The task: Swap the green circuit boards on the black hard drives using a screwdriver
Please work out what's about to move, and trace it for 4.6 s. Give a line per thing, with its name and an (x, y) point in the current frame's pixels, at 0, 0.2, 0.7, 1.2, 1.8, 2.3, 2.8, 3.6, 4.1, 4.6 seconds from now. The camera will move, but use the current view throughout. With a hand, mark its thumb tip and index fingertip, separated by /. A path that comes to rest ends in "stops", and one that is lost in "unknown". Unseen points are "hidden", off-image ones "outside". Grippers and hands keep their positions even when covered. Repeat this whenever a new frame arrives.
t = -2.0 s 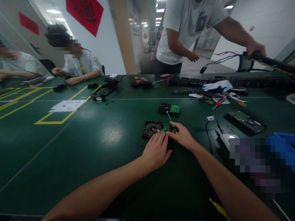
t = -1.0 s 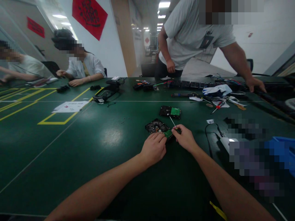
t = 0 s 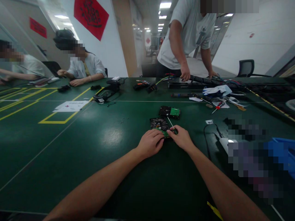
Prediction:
left hand: (163, 140)/(165, 138) (157, 132)/(157, 132) (119, 119)/(119, 118) (122, 120)/(122, 120) (120, 120)/(121, 119) (119, 119)/(121, 117) (124, 121)/(123, 118) (127, 118)/(128, 118) (128, 114)/(129, 115) (159, 125)/(157, 127)

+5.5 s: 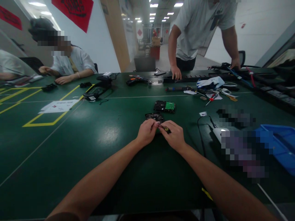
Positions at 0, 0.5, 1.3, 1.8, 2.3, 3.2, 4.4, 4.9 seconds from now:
black hard drive with green circuit board: (154, 120) (154, 120) (154, 120) (154, 120) (154, 120) (154, 120) (154, 126) (152, 127)
black and yellow screwdriver: (165, 128) (164, 129) (165, 127) (164, 129) (165, 128) (175, 122) stops
left hand: (157, 123)/(156, 128) (158, 124)/(156, 128) (158, 127)/(160, 127) (157, 125)/(159, 127) (158, 126)/(159, 126) (146, 117)/(147, 115) (153, 124)/(150, 115) (159, 129)/(157, 119)
right hand: (160, 127)/(158, 127) (161, 128)/(159, 128) (162, 128)/(160, 127) (161, 127)/(160, 127) (162, 127)/(160, 126) (171, 121)/(172, 120) (168, 124)/(168, 123) (168, 123)/(168, 123)

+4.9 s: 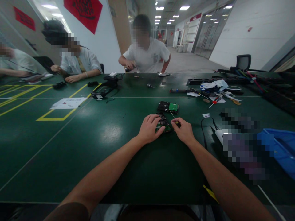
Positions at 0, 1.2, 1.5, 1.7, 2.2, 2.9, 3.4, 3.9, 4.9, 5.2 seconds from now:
left hand: (163, 128)/(162, 119) (165, 134)/(168, 130) stops
right hand: (172, 123)/(172, 123) (171, 126)/(170, 125) (170, 125)/(169, 125) (169, 126)/(169, 126) (170, 125)/(170, 125) (169, 128)/(169, 127) stops

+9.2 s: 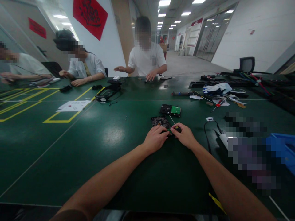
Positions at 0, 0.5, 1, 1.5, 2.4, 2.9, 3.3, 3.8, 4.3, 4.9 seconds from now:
left hand: (166, 137)/(169, 133) (166, 137)/(169, 133) (167, 135)/(169, 132) (167, 135)/(170, 131) (169, 135)/(171, 131) (156, 123)/(151, 118) (159, 125)/(155, 118) stops

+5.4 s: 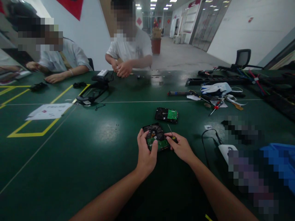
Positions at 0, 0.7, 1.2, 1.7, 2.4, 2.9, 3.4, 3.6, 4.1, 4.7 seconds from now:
black hard drive with green circuit board: (156, 137) (154, 139) (153, 138) (151, 135) (150, 133) (149, 134) (149, 135) stops
black and yellow screwdriver: (174, 138) (173, 132) (173, 133) (177, 132) (180, 131) (179, 125) (184, 129) (184, 131) (183, 131) (182, 131)
left hand: (154, 142)/(148, 132) (159, 155)/(157, 132) (158, 152)/(156, 132) (158, 149)/(154, 131) (158, 148)/(160, 139) (155, 155)/(161, 139) (156, 154)/(161, 141) (157, 156)/(162, 143) stops
right hand: (167, 138)/(164, 135) (169, 135)/(171, 128) (169, 134)/(173, 127) (172, 132)/(174, 128) (174, 134)/(182, 123) (173, 130)/(184, 116) (177, 134)/(190, 122) (177, 135)/(191, 123) (175, 136)/(188, 124) (174, 136)/(186, 124)

